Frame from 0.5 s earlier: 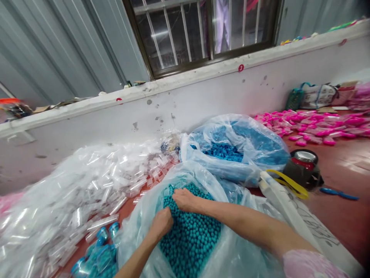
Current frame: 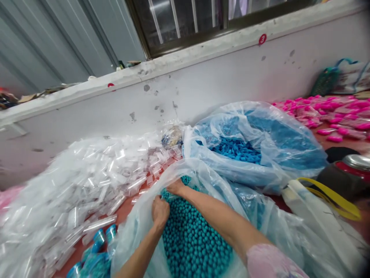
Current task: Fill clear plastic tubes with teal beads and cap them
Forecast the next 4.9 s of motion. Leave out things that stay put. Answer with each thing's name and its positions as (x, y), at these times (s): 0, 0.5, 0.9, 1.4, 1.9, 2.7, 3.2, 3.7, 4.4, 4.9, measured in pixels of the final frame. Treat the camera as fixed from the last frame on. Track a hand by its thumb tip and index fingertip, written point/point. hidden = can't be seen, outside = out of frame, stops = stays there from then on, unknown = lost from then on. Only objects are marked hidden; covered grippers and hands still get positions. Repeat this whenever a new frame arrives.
clear plastic tube: hidden hidden (180, 215) (182, 224) (184, 235) (190, 246) (182, 237) (167, 248) (189, 274) (190, 268)
left hand: (167, 197)/(164, 194) (165, 209)/(165, 200) (168, 218)/(169, 204) (166, 232)/(169, 215) (181, 244)/(183, 226) (197, 255)/(190, 226) (187, 251)/(178, 226) (172, 258)/(168, 243) outside/(192, 263) outside/(189, 239)
right hand: (166, 187)/(163, 188) (163, 207)/(164, 204) (177, 204)/(176, 200) (181, 268)/(181, 264) (190, 232)/(188, 230) (200, 247)/(197, 241) (197, 238)/(191, 241) (191, 262)/(182, 251) (196, 261)/(189, 260) (199, 259)/(200, 258)

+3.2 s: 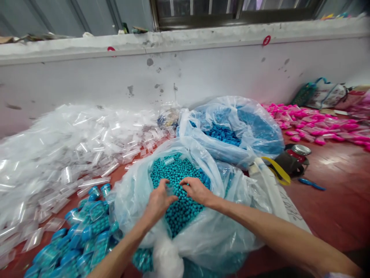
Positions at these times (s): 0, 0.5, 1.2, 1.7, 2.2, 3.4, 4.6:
clear plastic tube: (171, 190) (159, 195) (174, 212) (175, 209) (181, 206) (178, 214) (173, 205)
left hand: (174, 198)/(169, 183) (163, 200)/(161, 192) (177, 222)/(177, 206) (177, 216)/(176, 193) (178, 213)/(179, 202) (179, 226)/(180, 206) (175, 214)/(172, 200)
right hand: (183, 190)/(178, 192) (175, 208)/(169, 202) (180, 205)/(175, 204) (182, 203)/(183, 203) (187, 199)/(184, 198) (164, 199)/(165, 199) (179, 197)/(175, 191)

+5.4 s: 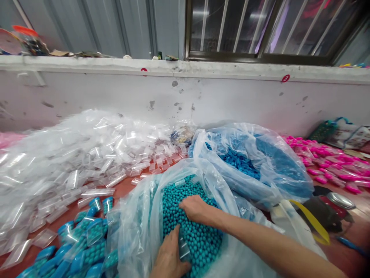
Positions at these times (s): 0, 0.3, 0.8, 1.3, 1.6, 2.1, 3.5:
clear plastic tube: (184, 249) (182, 246) (183, 241) (187, 238) (175, 238) (174, 236) hidden
left hand: (183, 268)/(177, 229) (183, 260)/(179, 233) (186, 254)/(182, 227) (194, 256)/(186, 224) (181, 250)/(173, 219) (180, 247)/(171, 220) (189, 229)/(185, 214)
right hand: (184, 214)/(183, 215) (179, 183)/(178, 186) (187, 224)/(181, 226) (191, 230)/(184, 227) (197, 273)/outside (186, 274)/(181, 267) (182, 202)/(177, 205)

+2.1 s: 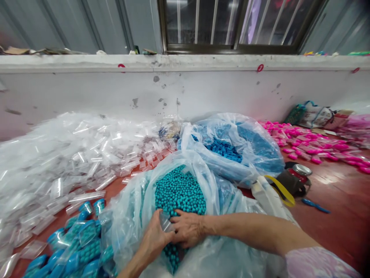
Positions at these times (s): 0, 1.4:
left hand: (172, 230)/(163, 210) (181, 215)/(176, 203)
right hand: (181, 253)/(176, 248) (171, 191)/(168, 195)

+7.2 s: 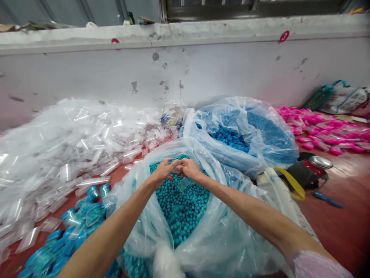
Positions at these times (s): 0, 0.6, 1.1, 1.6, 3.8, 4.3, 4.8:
clear plastic tube: (175, 167) (174, 187) (173, 188) (176, 188) hidden hidden hidden
left hand: (178, 162)/(176, 164) (171, 190)/(172, 187) (174, 188)/(173, 188) (175, 196)/(178, 185) (164, 194)/(159, 186) (175, 184)/(168, 176) (181, 189)/(174, 173)
right hand: (176, 167)/(174, 167) (184, 187)/(183, 185) (186, 188)/(187, 182) (183, 184)/(179, 184) (168, 156)/(166, 157) (169, 161)/(167, 164) (175, 196)/(168, 174)

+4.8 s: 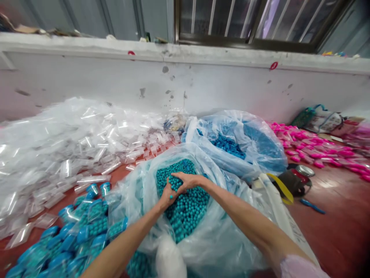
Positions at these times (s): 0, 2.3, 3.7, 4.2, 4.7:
plastic bag of teal beads: (182, 202) (182, 202) (179, 195) (181, 197) (186, 202)
left hand: (182, 191)/(175, 176) (156, 179)/(153, 167) (156, 175)/(153, 171) (154, 177)/(152, 177) (157, 185)/(160, 178)
right hand: (177, 197)/(170, 177) (159, 161)/(156, 163) unknown

